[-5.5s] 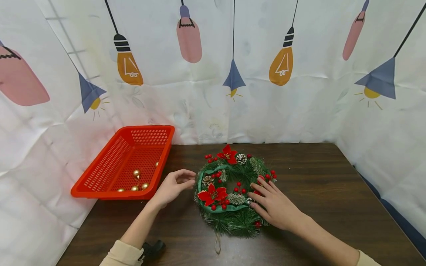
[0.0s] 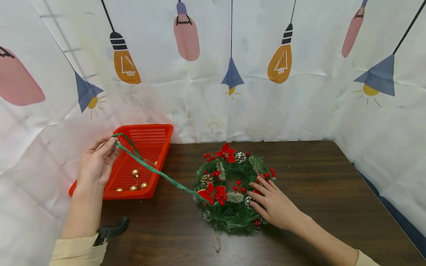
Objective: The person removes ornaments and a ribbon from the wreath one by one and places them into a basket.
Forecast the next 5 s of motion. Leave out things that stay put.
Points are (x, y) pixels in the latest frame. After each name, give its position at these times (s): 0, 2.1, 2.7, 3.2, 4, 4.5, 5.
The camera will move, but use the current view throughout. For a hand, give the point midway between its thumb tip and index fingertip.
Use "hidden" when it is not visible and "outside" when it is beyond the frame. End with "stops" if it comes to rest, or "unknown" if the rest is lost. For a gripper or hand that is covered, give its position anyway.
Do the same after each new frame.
green ribbon: (140, 162) hidden (102, 117) (103, 101) (120, 132) (129, 150) (134, 159)

